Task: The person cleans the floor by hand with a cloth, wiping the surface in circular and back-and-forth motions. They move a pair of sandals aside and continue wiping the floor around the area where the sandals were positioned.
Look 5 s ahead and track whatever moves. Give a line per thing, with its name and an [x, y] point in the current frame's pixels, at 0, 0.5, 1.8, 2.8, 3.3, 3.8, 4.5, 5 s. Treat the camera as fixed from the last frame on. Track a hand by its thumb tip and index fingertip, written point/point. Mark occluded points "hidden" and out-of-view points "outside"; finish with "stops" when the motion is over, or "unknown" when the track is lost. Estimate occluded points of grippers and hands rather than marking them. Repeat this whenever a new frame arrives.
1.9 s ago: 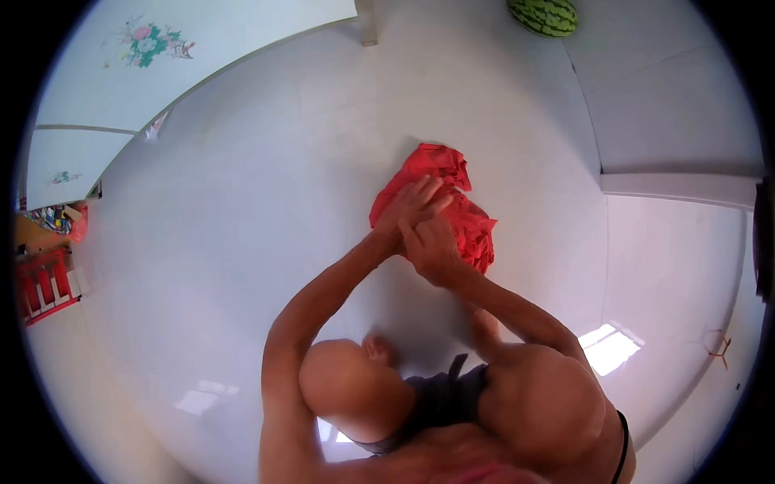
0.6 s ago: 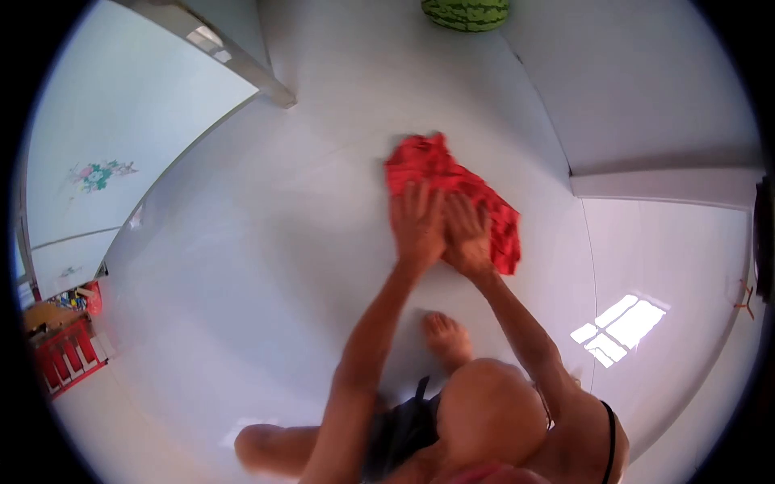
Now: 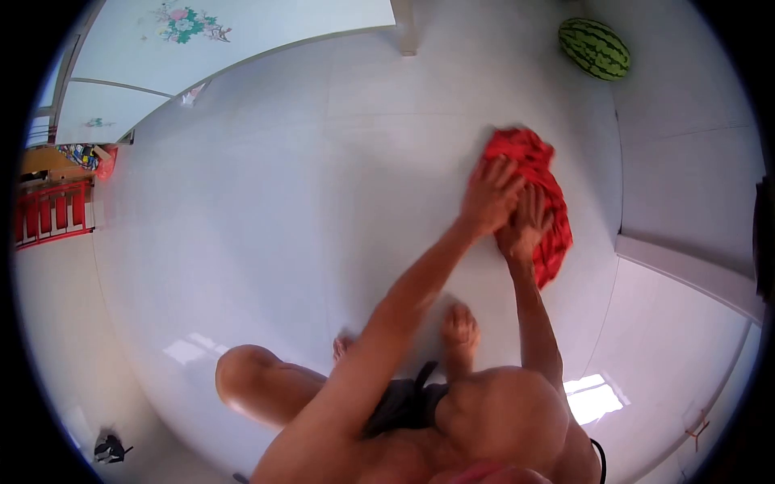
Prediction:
red cloth: [528, 194] [378, 188] [412, 208] [341, 175] [346, 182] [346, 188] [392, 166] [496, 224]
left hand: [514, 198]/[521, 178] [351, 207]/[341, 190] [389, 224]/[377, 202] [378, 150]/[370, 146] [381, 155]/[370, 150] [385, 154]/[377, 153] [439, 147]/[433, 138] [525, 257]/[537, 238]
right hand: [500, 212]/[523, 188] [362, 218]/[353, 197] [480, 199]/[490, 192] [392, 143]/[397, 139] [400, 145]/[401, 142] [399, 157]/[402, 154] [449, 149]/[456, 137] [550, 248]/[551, 248]

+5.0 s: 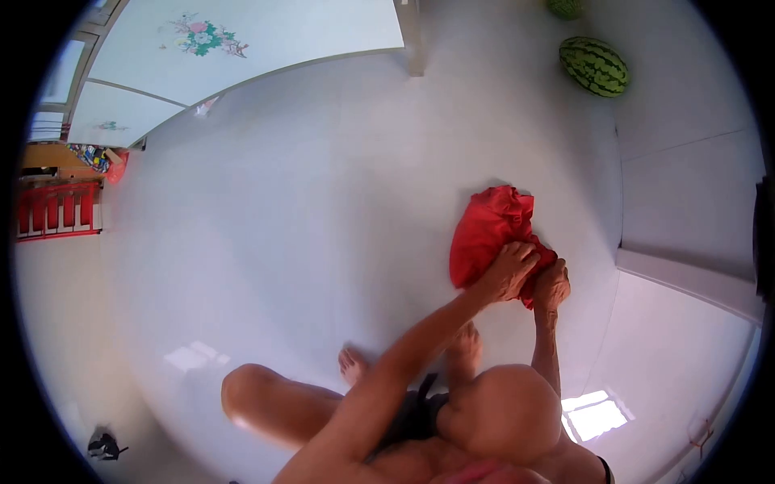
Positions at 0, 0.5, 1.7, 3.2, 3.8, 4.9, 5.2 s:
red cloth: [498, 240] [406, 199] [414, 177] [396, 94] [571, 161] [470, 89] [486, 91]
left hand: [526, 271]/[537, 252] [426, 216]/[442, 194] [415, 205]/[416, 179] [422, 98]/[419, 86] [570, 183]/[575, 170] [484, 111]/[480, 93] [504, 119]/[496, 100]
right hand: [550, 262]/[552, 263] [459, 214]/[468, 202] [455, 214]/[463, 203] [421, 122]/[423, 109] [582, 186]/[593, 184] [490, 100]/[497, 91] [508, 108]/[514, 96]

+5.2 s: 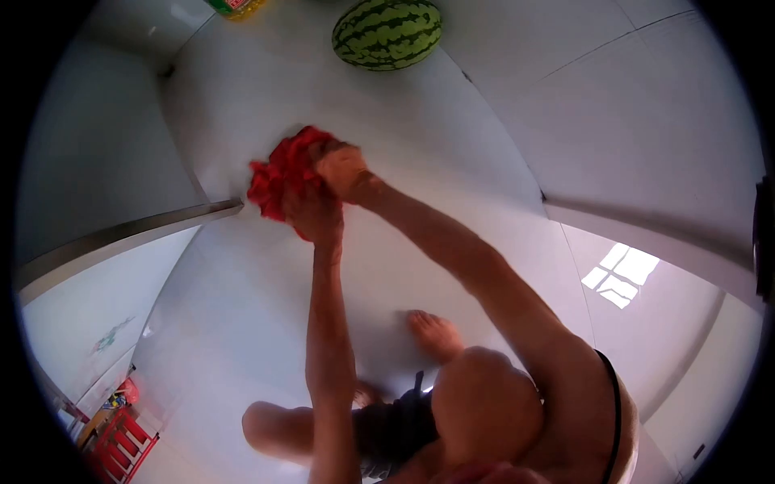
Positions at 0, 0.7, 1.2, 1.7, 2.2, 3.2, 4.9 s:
red cloth: [297, 175] [479, 223] [349, 174] [345, 202] stops
left hand: [334, 184]/[313, 172] [485, 247]/[485, 231] [378, 202]/[360, 184] [352, 231]/[342, 214] stops
right hand: [330, 169]/[325, 153] [499, 231]/[512, 207] [374, 182]/[380, 163] [499, 184]/[503, 185] [491, 168]/[497, 171] [489, 164]/[498, 170] [488, 184]/[494, 186]

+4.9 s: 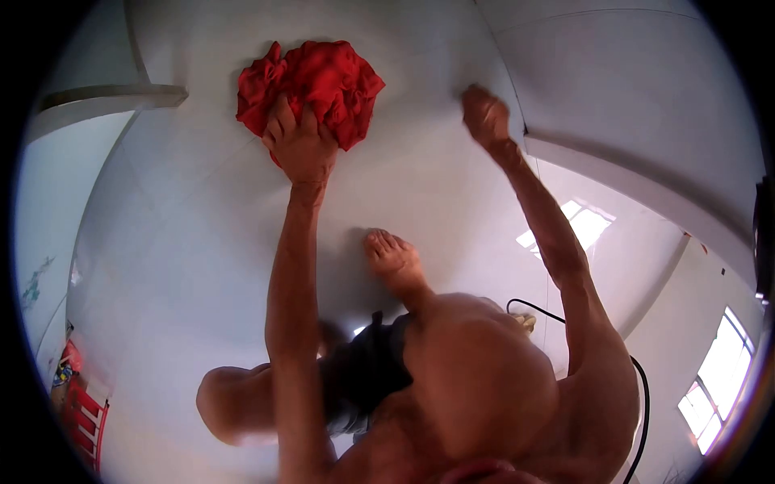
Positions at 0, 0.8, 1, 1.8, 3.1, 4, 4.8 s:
red cloth: [310, 94] [310, 97] [310, 97] [421, 193] [422, 117] stops
left hand: [315, 124]/[309, 105] [315, 124]/[309, 106] [314, 122]/[308, 105] [410, 229]/[426, 212] [455, 144]/[472, 111] [461, 141]/[467, 122] [466, 129]/[470, 108]
right hand: [484, 96]/[488, 100] [463, 196]/[467, 196] [480, 173]/[479, 175] [443, 233]/[449, 216] [472, 112]/[475, 107] [475, 113]/[476, 108] [465, 106]/[475, 96]

